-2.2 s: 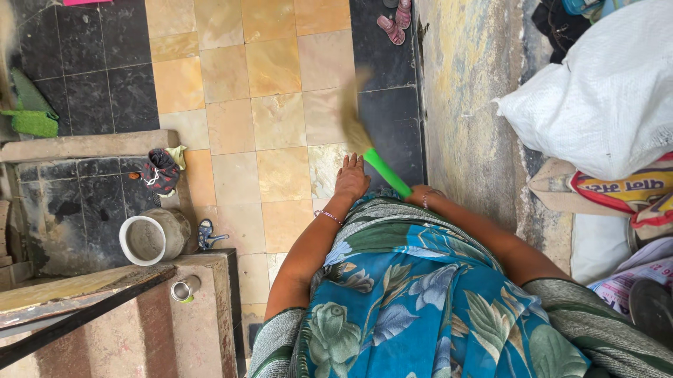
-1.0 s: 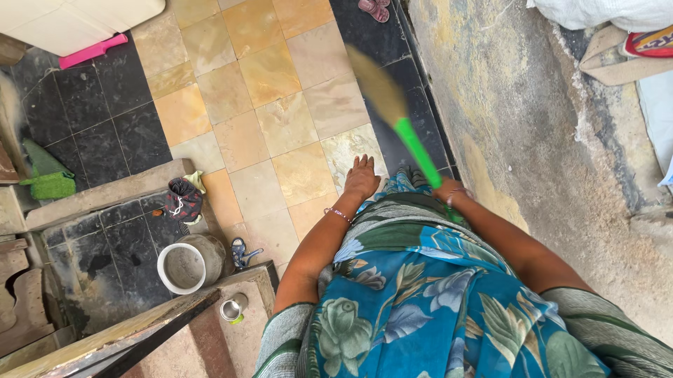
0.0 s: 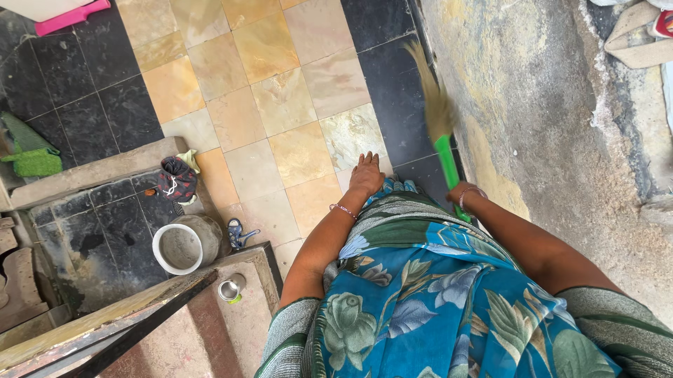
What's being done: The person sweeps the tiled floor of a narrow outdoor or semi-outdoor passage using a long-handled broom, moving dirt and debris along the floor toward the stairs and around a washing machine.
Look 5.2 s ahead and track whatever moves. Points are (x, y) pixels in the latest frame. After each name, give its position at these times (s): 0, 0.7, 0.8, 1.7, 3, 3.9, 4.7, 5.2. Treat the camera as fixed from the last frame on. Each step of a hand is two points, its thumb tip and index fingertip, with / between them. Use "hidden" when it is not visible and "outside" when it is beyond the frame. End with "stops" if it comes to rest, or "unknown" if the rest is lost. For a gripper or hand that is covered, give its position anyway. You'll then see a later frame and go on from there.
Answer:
grass broom with green handle: (442, 142) (423, 96) (426, 100) (373, 87) (276, 19) outside outside outside
left hand: (383, 174)/(375, 154) (373, 159)/(360, 135) (372, 156)/(359, 131) (365, 116)/(347, 99) (292, 84)/(276, 67) (288, 17)/(270, 4) (268, 14)/(251, 1) (226, 26)/(210, 14)
right hand: (444, 199)/(451, 200) (434, 165)/(442, 155) (439, 160)/(445, 152) (414, 127)/(416, 125) (343, 75)/(343, 57) outside outside outside

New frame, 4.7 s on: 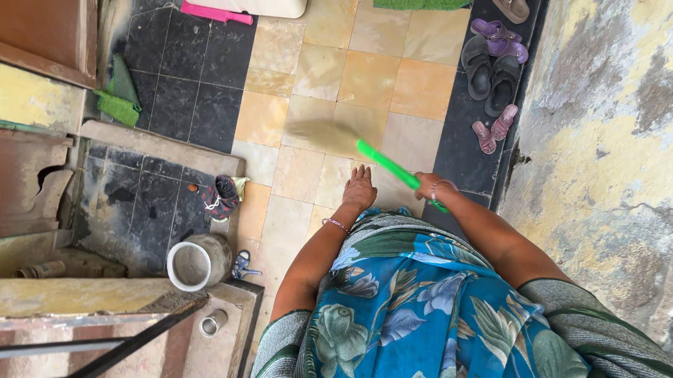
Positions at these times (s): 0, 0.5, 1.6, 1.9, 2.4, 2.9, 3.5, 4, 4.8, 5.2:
grass broom with green handle: (364, 147) (399, 123) (385, 57) (343, 53) (349, 22) (305, 63) (312, 136) (317, 119) (316, 132) (341, 131)
left hand: (374, 190)/(366, 167) (335, 175)/(328, 154) (338, 122)/(328, 103) (338, 121)/(326, 104) (322, 125)/(306, 112) (324, 126)/(309, 114) (305, 161)/(290, 147) (300, 192)/(286, 179) (306, 199)/(292, 184) (309, 194)/(296, 177)
right hand: (418, 198)/(416, 183) (412, 174)/(418, 173) (410, 106)/(415, 103) (401, 93)/(399, 82) (387, 59)/(390, 55) (382, 83)/(373, 72) (367, 144)/(367, 141) (376, 154)/(371, 141) (382, 166)/(374, 149) (387, 167)/(390, 163)

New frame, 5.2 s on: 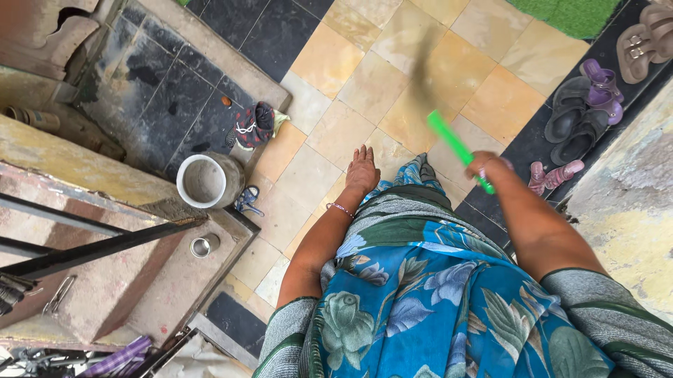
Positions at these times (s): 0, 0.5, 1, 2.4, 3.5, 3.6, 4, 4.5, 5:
grass broom with green handle: (435, 120) (422, 90) (454, 97) (441, 4) outside outside outside outside outside
left hand: (377, 170)/(369, 147) (402, 146)/(391, 125) (413, 100)/(394, 77) (442, 67)/(416, 54) (361, 20)/(340, 10) (356, 15)/(334, 8) outside outside outside
right hand: (466, 178)/(470, 175) (475, 174)/(476, 147) (490, 154)/(487, 141) (506, 81)/(500, 59) (437, 32)/(442, 26) (435, 26)/(440, 20) (415, 0)/outside outside outside

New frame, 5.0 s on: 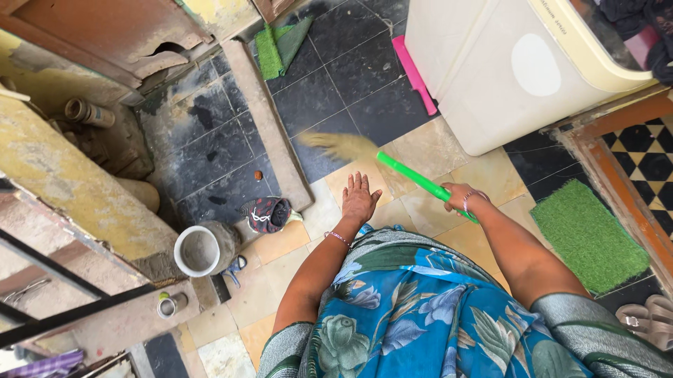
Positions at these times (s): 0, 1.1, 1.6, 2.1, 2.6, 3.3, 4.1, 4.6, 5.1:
grass broom with green handle: (382, 158) (355, 104) (349, 63) (348, 40) outside (323, 77) (347, 114) (343, 160) (399, 98)
left hand: (381, 191)/(364, 175) (323, 136)/(311, 124) (315, 110)/(299, 104) (330, 83)/(313, 81) (317, 83)/(299, 84) (309, 109)/(292, 114) (321, 172)/(303, 172) (330, 183)/(312, 182) (350, 172)/(332, 171)
right hand: (447, 211)/(440, 189) (415, 163)/(412, 140) (390, 103)/(391, 97) (426, 73)/(415, 55) (385, 36)/(390, 35) (377, 84)/(370, 79) (403, 137)/(400, 125) (419, 151)/(403, 143) (454, 132)/(456, 126)

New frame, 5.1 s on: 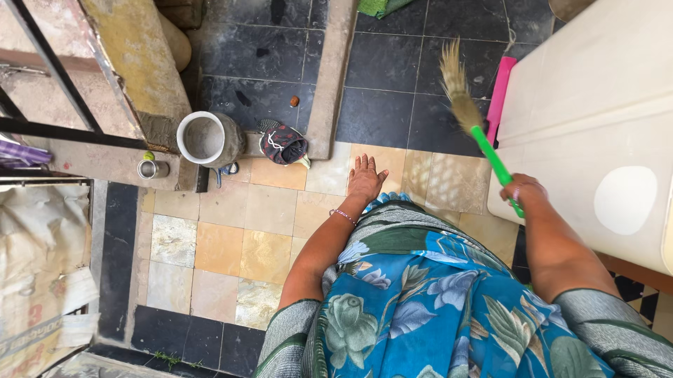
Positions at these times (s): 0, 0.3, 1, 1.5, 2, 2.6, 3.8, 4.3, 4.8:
grass broom with green handle: (477, 132) (427, 150) (464, 171) (426, 226) (402, 263) (510, 290) (458, 332) (364, 319) outside
left hand: (387, 170)/(371, 157) (401, 177)/(382, 164) (397, 204)/(379, 187) (381, 256)/(365, 236) (387, 275)/(372, 254) (430, 316)/(414, 292) (387, 359)/(371, 336) outside/(351, 360) outside/(355, 369)
right hand: (503, 198)/(507, 193) (493, 193)/(484, 183) (500, 234)/(499, 226) (503, 306)/(496, 280) (460, 326)/(453, 310) (514, 372)/(518, 353) outside outside/(416, 367) outside

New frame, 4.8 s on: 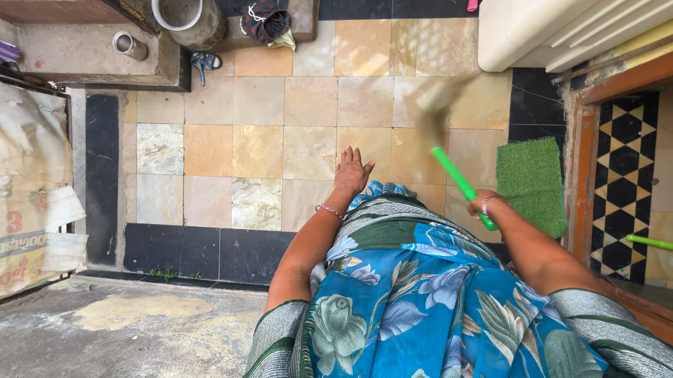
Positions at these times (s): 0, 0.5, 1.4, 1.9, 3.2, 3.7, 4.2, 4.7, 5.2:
grass broom with green handle: (437, 152) (409, 136) (416, 122) (406, 178) (329, 178) (291, 141) (248, 112) (235, 113) (303, 207)
left hand: (373, 162)/(355, 148) (403, 170)/(386, 152) (458, 167)/(441, 146) (420, 185)/(401, 170) (316, 218)/(295, 209) (294, 215)/(273, 210) (280, 183)/(259, 183) (272, 180)/(253, 186) (281, 194)/(265, 202)
right hand: (468, 213)/(470, 208) (458, 215)/(457, 192) (481, 197)/(475, 170) (441, 216)/(443, 216) (349, 217)/(350, 217) (327, 194)/(329, 184) (312, 149)/(306, 134) (293, 127)/(288, 117) (337, 137)/(317, 151)

